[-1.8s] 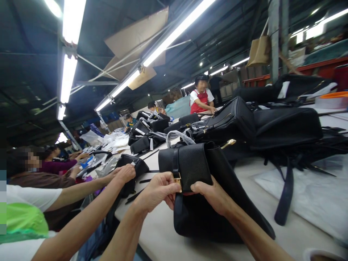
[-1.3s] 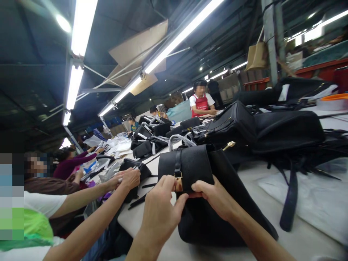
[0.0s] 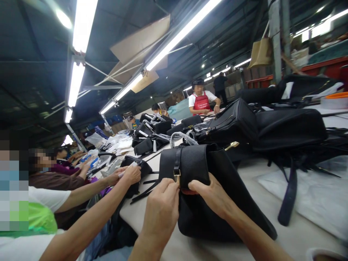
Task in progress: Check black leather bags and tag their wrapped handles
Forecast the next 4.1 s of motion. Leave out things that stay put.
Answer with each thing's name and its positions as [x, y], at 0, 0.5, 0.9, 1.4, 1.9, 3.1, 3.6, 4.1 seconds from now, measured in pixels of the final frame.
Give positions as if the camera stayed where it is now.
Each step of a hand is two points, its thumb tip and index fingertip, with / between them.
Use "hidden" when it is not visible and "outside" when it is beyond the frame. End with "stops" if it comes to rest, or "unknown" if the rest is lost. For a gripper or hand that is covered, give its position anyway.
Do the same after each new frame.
black leather backpack with gold buckle: [209, 191] [210, 192] [209, 192] [210, 193] [208, 193] [209, 192] [203, 192] [202, 197]
left hand: [175, 188]/[182, 193] [172, 191]/[179, 198] [170, 186]/[174, 193] [173, 190]/[179, 200] [176, 185]/[172, 192] [172, 181]/[174, 189] [173, 193]/[176, 197] [172, 187]/[175, 190]
right hand: [190, 185]/[189, 185] [188, 187]/[186, 190] [187, 185]/[185, 187] [188, 186]/[186, 189] [188, 185]/[184, 186] [190, 184]/[181, 176] [185, 186]/[183, 187] [187, 187]/[178, 178]

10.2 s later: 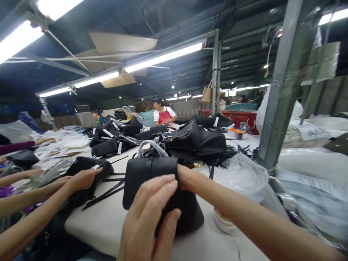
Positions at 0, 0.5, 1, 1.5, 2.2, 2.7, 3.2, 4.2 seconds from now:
black leather backpack with gold buckle: [163, 196] [158, 201] [163, 199] [161, 200] [160, 199] [160, 198] [163, 196] [161, 186]
left hand: [168, 205]/[175, 181] [192, 174]/[197, 178] [192, 173]/[192, 183] [191, 177]/[193, 186] [190, 176]/[193, 187] [188, 174]/[194, 183] [157, 170]/[165, 165] [145, 146]/[144, 142]

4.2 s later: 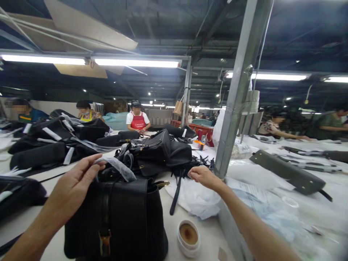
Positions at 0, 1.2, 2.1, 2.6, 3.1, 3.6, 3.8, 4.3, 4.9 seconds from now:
black leather backpack with gold buckle: [117, 221] [110, 238] [98, 243] [106, 240] [108, 236] outside stops
black leather strap tag with gold emblem: hidden hidden [96, 213] [105, 208] [105, 191] [99, 212] [97, 208] [94, 209] [102, 203]
left hand: [102, 162]/[102, 154] [110, 159]/[101, 169] [103, 171]/[93, 180] [107, 164]/[102, 175] [106, 158]/[98, 165] [95, 206]/[104, 206] [93, 201]/[99, 197] [92, 222]/[94, 214] [98, 209]/[99, 204]

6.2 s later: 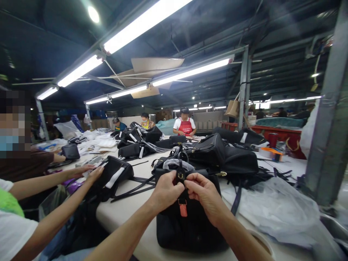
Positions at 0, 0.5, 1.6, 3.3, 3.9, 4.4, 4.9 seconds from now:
black leather backpack with gold buckle: [189, 209] [189, 209] [189, 209] [188, 200] stops
black leather strap tag with gold emblem: [181, 178] [178, 177] [178, 179] hidden [177, 197] [175, 193] [174, 195]
left hand: [182, 188]/[183, 184] [184, 183]/[180, 181] [173, 181]/[179, 186] [175, 170]/[185, 167] [174, 193]/[170, 188] [178, 192]/[178, 196] [177, 193]/[178, 197]
right hand: [184, 184]/[188, 183] [181, 187]/[180, 185] [180, 193]/[183, 195] unknown

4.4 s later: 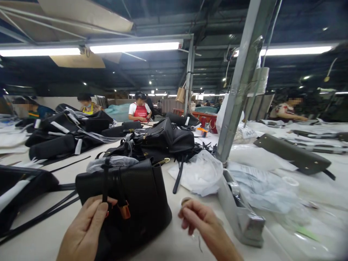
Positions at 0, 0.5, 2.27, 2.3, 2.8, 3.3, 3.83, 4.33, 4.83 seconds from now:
small white wrapping sheet: hidden hidden hidden hidden hidden [205, 191] [204, 193] [206, 195] [209, 209]
right hand: [181, 211]/[181, 218] [203, 190]/[201, 189] [192, 219]/[190, 213] [191, 217]/[190, 215] [217, 196]/[215, 198] [211, 193]/[209, 193] [212, 196]/[212, 201] [215, 200]/[215, 203] [221, 214]/[219, 218]

